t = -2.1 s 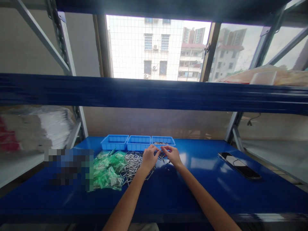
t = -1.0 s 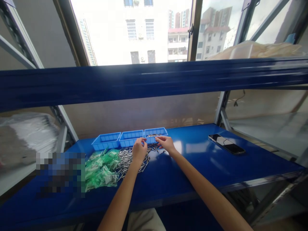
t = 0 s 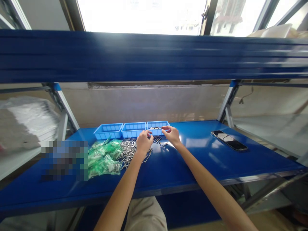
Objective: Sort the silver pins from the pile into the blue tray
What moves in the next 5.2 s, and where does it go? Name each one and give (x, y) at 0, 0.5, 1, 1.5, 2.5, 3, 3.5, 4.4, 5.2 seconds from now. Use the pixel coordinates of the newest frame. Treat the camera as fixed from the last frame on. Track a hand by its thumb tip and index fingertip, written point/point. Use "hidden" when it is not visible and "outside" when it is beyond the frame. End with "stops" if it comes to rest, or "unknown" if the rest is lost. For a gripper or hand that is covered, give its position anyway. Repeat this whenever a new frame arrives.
left hand: (151, 135)/(152, 134) (161, 147)/(161, 141) (158, 143)/(157, 142) (156, 136)/(156, 137) (151, 130)/(150, 132) (152, 131)/(150, 133) (154, 134)/(152, 136) (153, 136)/(152, 135) (151, 136)/(151, 134)
right hand: (162, 130)/(161, 128) (158, 135)/(164, 134) (157, 137)/(159, 136) (157, 131)/(157, 138) (152, 138)/(151, 138) (154, 136)/(153, 136) (154, 137)/(155, 138) (157, 132)/(157, 132) (156, 134)/(156, 134)

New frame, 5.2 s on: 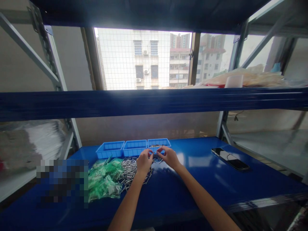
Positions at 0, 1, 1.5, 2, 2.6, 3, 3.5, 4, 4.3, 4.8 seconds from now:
silver pin: (155, 152) (160, 145) (161, 146) hidden hidden hidden hidden hidden hidden hidden
left hand: (152, 154)/(152, 153) (150, 154)/(150, 153) (155, 157)/(154, 157) (155, 160)/(154, 160) (156, 161)/(158, 162) (160, 162)/(161, 163) (161, 163)/(162, 164) (157, 161)/(160, 161) (156, 161)/(158, 160) (157, 160)/(157, 158)
right hand: (157, 152)/(158, 152) (162, 145)/(160, 144) (162, 148)/(160, 146) (160, 162)/(161, 156) (160, 159)/(160, 158) (161, 157)/(160, 157) (162, 156)/(163, 157) (163, 155)/(165, 157) (163, 155)/(166, 158) (161, 156)/(163, 159)

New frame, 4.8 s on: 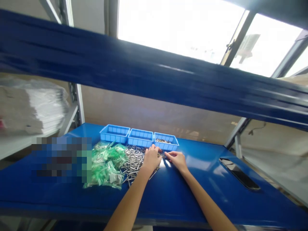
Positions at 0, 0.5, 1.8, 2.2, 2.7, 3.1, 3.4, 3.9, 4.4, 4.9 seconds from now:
silver pin: hidden (161, 149) (167, 146) (167, 143) (169, 144) hidden hidden hidden hidden hidden
left hand: (161, 155)/(161, 153) (160, 151)/(159, 146) (165, 148)/(164, 150) (162, 145)/(160, 146) (155, 144)/(154, 142) (157, 143)/(155, 143) (158, 149)/(155, 149) (159, 151)/(153, 150) (160, 155)/(156, 153) (159, 154)/(157, 154)
right hand: (166, 152)/(166, 155) (163, 148)/(162, 149) (169, 142)/(165, 144) (167, 143)/(165, 144) (170, 145)/(168, 145) (167, 146)/(165, 141) (161, 155)/(162, 150) (159, 154)/(158, 151) (158, 155)/(158, 152) (161, 149)/(160, 149)

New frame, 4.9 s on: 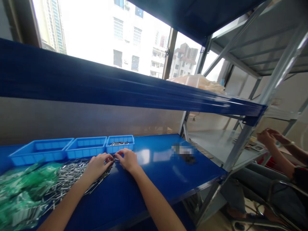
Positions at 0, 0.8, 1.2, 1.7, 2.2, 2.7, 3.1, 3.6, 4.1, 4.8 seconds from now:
silver pin: hidden (117, 156) (118, 153) (120, 153) (117, 152) (118, 150) (125, 145) (126, 148) (126, 146) hidden
left hand: (114, 160)/(113, 161) (114, 160)/(115, 161) (111, 156)/(114, 155) (110, 156)/(115, 154) (113, 152)/(116, 155) (117, 154)/(118, 157) (108, 148)/(110, 150) (110, 150)/(111, 152) stops
right hand: (116, 154)/(117, 155) (120, 154)/(120, 156) (121, 153)/(120, 154) (122, 150)/(122, 152) (118, 150)/(117, 152) (117, 149)/(117, 151) (124, 145)/(125, 145) (124, 147)/(125, 150) (127, 148)/(126, 147) (128, 152)/(129, 156)

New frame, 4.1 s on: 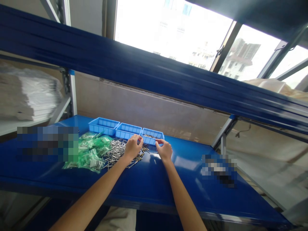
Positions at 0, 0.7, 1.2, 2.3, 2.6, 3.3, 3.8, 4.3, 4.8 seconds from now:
left hand: (143, 139)/(143, 141) (143, 140)/(144, 142) (142, 140)/(143, 143) (144, 143)/(144, 145) (144, 143)/(144, 145) (147, 146)/(146, 146) (148, 147)/(148, 146) (147, 143)/(145, 145) (143, 138)/(144, 138)
right hand: (156, 141)/(155, 141) (156, 146)/(156, 149) (149, 148)/(146, 147) (151, 150)/(149, 147) (151, 150)/(150, 147) (152, 144)/(153, 144) (150, 143)/(150, 143) (148, 141)/(149, 142) (146, 143)/(145, 144)

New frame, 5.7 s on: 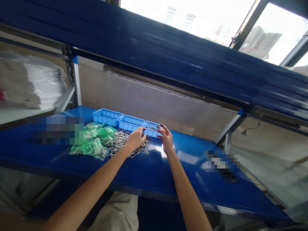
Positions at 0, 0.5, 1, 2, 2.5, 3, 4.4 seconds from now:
silver pin: hidden hidden hidden (147, 138) (147, 138) (148, 139) (151, 129)
left hand: (146, 134)/(146, 130) (151, 144)/(149, 139) (147, 141)/(147, 141) (144, 140)/(147, 139) (144, 137)/(148, 134) (148, 134)/(146, 127) (147, 131)/(147, 127)
right hand: (161, 128)/(160, 124) (152, 136)/(153, 134) (152, 137)/(151, 137) (149, 143)/(148, 139) (148, 144)/(149, 139) (148, 142)/(149, 140) (153, 132)/(152, 132)

